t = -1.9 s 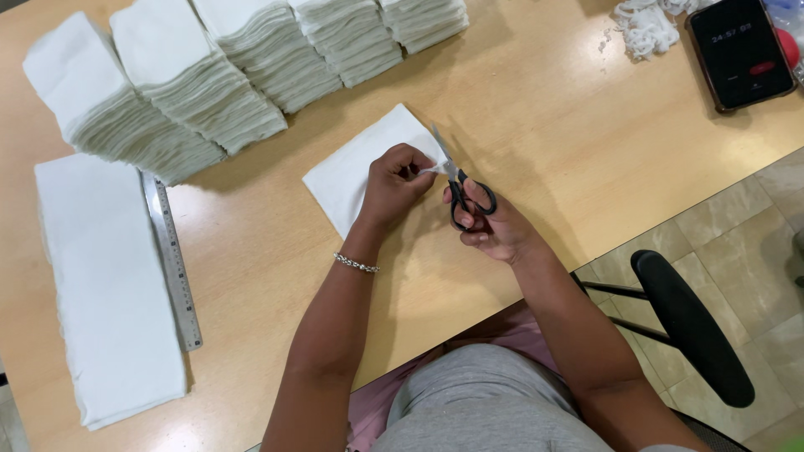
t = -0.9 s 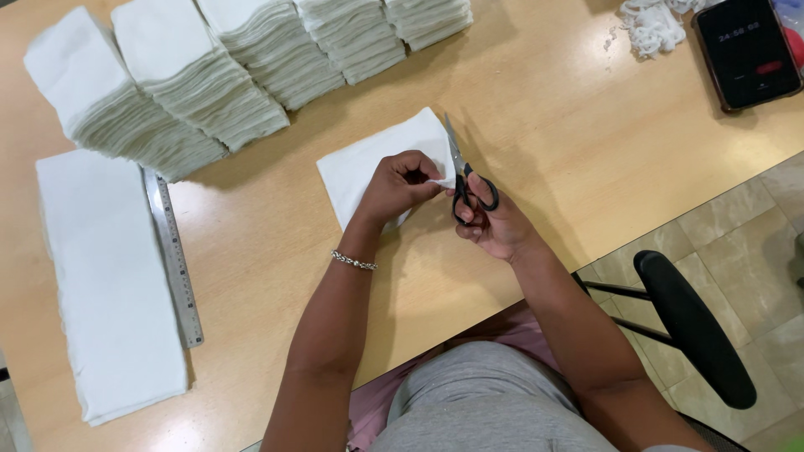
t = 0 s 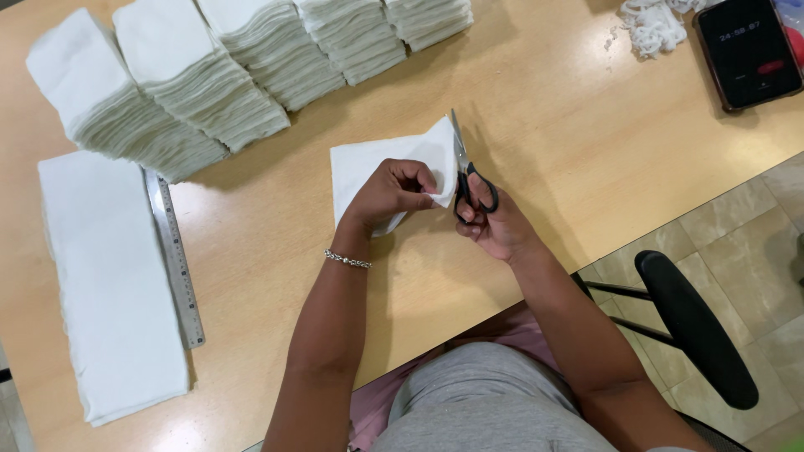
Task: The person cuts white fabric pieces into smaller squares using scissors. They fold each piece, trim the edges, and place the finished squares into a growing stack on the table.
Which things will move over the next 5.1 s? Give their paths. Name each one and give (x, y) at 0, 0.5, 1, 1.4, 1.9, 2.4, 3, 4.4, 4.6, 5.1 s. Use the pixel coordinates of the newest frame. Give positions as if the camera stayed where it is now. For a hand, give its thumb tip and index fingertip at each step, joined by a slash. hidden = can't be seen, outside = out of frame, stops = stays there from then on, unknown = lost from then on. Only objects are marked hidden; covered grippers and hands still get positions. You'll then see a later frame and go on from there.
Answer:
black-handled scissors: (465, 171) (468, 170) (485, 165) (516, 153) (506, 151) stops
white fabric piece: (383, 163) (389, 164) (393, 163) (392, 162) (391, 163) (393, 164) (414, 198) (382, 253) (383, 255) (375, 246)
white fabric piece: (383, 163) (389, 164) (393, 163) (393, 162) (391, 162) (394, 163) (400, 173) (240, 194) stops
left hand: (437, 208)/(436, 193) (440, 221)/(438, 204) (438, 217)/(434, 200) (437, 216)/(433, 200) (437, 215)/(433, 197) (438, 216)/(433, 198) (397, 166)/(393, 165) (395, 301)/(393, 290) (359, 285)/(354, 272) (341, 260)/(326, 250)
right hand: (472, 175)/(457, 191) (472, 171)/(470, 196) (467, 175)/(468, 178) (521, 181)/(544, 158) (509, 193)/(505, 189) (442, 206)/(445, 198) (441, 220)/(443, 218) (458, 269)/(451, 258) (439, 248)/(436, 218) (405, 215)/(410, 193)

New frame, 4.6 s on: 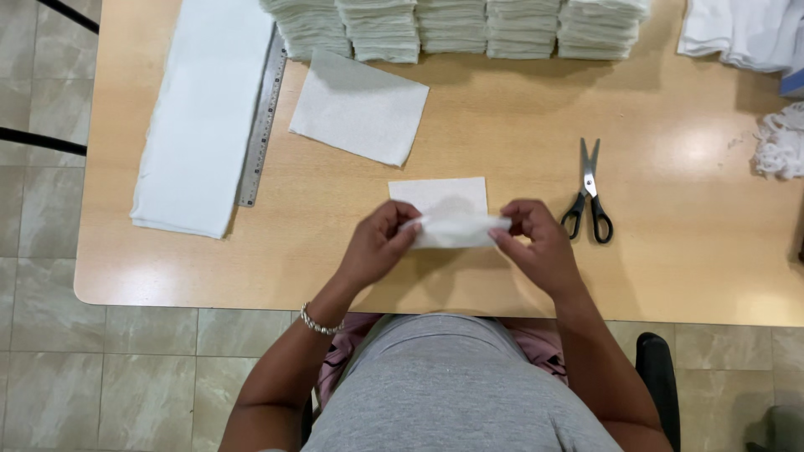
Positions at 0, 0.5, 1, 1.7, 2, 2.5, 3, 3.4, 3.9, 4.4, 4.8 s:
black-handled scissors: (588, 190) (588, 190) (588, 190) (588, 190) (588, 190) (585, 191) (536, 209) (520, 209) (525, 195) (520, 212) (525, 214)
white fabric piece: (446, 216) (440, 206) (439, 205) (448, 205) (440, 219) (443, 166) (434, 128) (432, 123) (446, 132) (454, 136) (467, 147)
left hand: (415, 229)/(415, 217) (405, 201)/(396, 187) (402, 196)/(393, 185) (433, 203)/(433, 165) (434, 214)/(427, 193) (433, 159)/(438, 144) (426, 132)/(427, 112) (435, 141)/(430, 110) (458, 166)/(453, 122) (462, 174)/(459, 130) (469, 188)/(472, 145)
right hand: (495, 237)/(507, 210) (480, 194)/(494, 178) (481, 190)/(494, 178) (510, 191)/(525, 181) (562, 207)/(576, 199) (576, 221)/(600, 207) (534, 235)/(540, 214) (562, 235)/(496, 232) (569, 216)/(502, 216) (554, 244)/(504, 240) (550, 245)/(508, 240)

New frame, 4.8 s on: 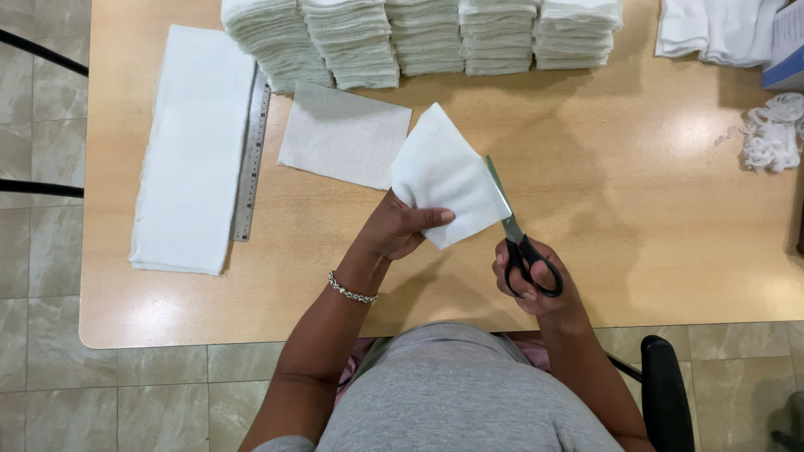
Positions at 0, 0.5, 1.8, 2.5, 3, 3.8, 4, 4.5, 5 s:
black-handled scissors: (514, 232) (519, 234) (512, 235) (519, 217) (503, 223) (483, 217) stops
white fabric piece: (448, 176) (462, 189) (467, 229) (444, 215) (428, 205) (571, 141) outside outside outside
left hand: (454, 215)/(453, 173) (464, 231)/(469, 188) (455, 260)/(464, 220) (442, 257)/(448, 218) (441, 236)/(443, 212) (466, 237)/(483, 202) (466, 225)/(478, 206) (467, 220)/(478, 202) (466, 216)/(477, 201)
right hand: (539, 264)/(499, 260) (537, 266)/(497, 259) (525, 273)/(496, 265) (502, 248)/(521, 222) (513, 259)/(517, 254) (580, 134)/(574, 120) outside outside outside

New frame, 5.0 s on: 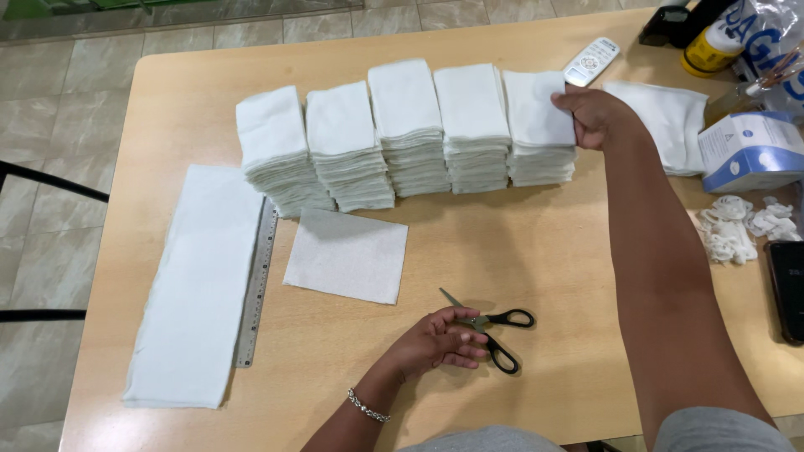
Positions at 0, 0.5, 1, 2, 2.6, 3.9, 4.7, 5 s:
black-handled scissors: (484, 324) (484, 324) (478, 315) (521, 315) (521, 315) (522, 312) (464, 334) (459, 328)
white fabric piece: (539, 108) (534, 154) stops
white fabric piece: (347, 256) (347, 256) (344, 256) (428, 345) (426, 340) (425, 310) (387, 262) (388, 263)
left hand: (470, 336)/(478, 317) (451, 323)/(456, 308) (389, 295)/(387, 293) (406, 371)/(395, 343) (386, 339)/(384, 340) (414, 317)/(409, 308) (385, 273)/(374, 254) (394, 280)/(378, 258)
right hand: (551, 99)/(557, 88) (594, 135)/(585, 139) (483, 332)/(479, 310) (459, 338)/(459, 327) (450, 314)/(449, 308) (527, 349)/(543, 325) (489, 365)/(454, 351) (485, 349)/(444, 346)

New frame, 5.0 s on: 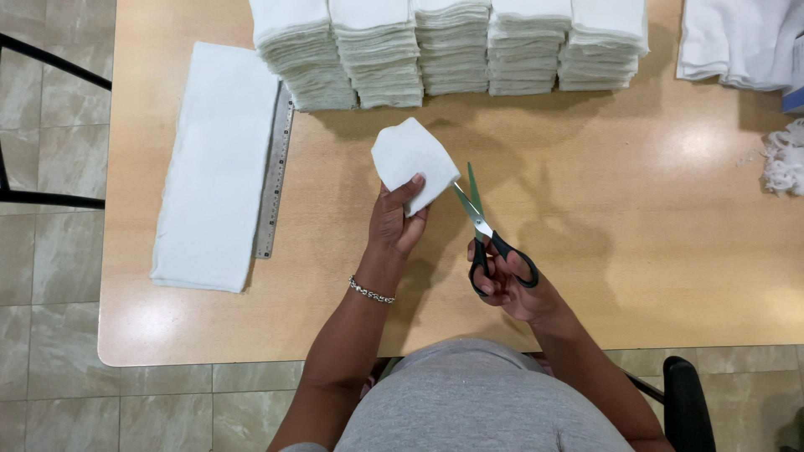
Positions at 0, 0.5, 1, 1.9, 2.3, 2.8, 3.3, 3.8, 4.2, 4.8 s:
black-handled scissors: (486, 231) (494, 218) (498, 223) (512, 225) (518, 222) (530, 217) (538, 216) (534, 214) (528, 236) (512, 240)
white fabric piece: (415, 162) (427, 165) (438, 173) (466, 186) (476, 192) (486, 203) (492, 213) (483, 203) (455, 188) (465, 194)
left hand: (421, 177)/(405, 154) (439, 189)/(419, 158) (455, 203)/(436, 169) (479, 225)/(464, 190) (482, 233)/(476, 201) (474, 241)/(479, 209) (474, 246)/(485, 215) (475, 243)/(478, 206) (462, 215)/(452, 181) (468, 221)/(460, 189)
right hand: (512, 251)/(467, 249) (533, 234)/(482, 238) (530, 248)/(481, 245) (533, 251)/(488, 245) (540, 250)/(498, 225) (557, 251)/(510, 238) (561, 245)/(516, 235) (511, 246)/(523, 222) (534, 263)/(545, 242) (524, 269)/(518, 272)

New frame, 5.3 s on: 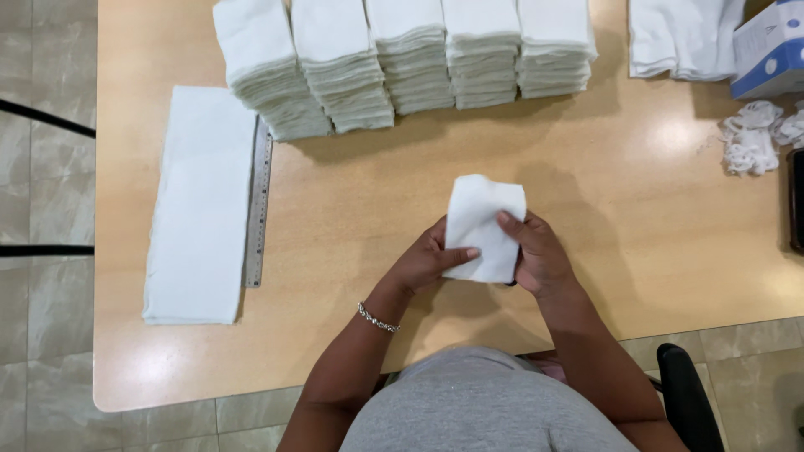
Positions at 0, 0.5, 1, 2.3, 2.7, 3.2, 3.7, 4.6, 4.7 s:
black-handled scissors: (493, 240) (492, 235) (492, 235) (493, 237) (492, 240) (492, 240) (496, 238) (508, 228) (524, 221)
white fabric piece: (484, 229) outside outside outside stops
long white fabric strip: (201, 205) (201, 205) (201, 205) (201, 205) (201, 205) (202, 205) (209, 207) (37, 260) (47, 251)
left hand: (483, 252)/(479, 219) (464, 229)/(463, 190) (460, 222)/(462, 187) (210, 133)/(223, 118) (222, 106)/(233, 97) (206, 111)/(213, 98) (207, 111)/(215, 116) outside outside
right hand: (498, 214)/(491, 208) outside outside (495, 260)/(506, 234) (498, 257)/(502, 238) (498, 257)/(503, 239) (500, 257)/(505, 238) (517, 242)/(509, 229) (534, 241)/(528, 227)

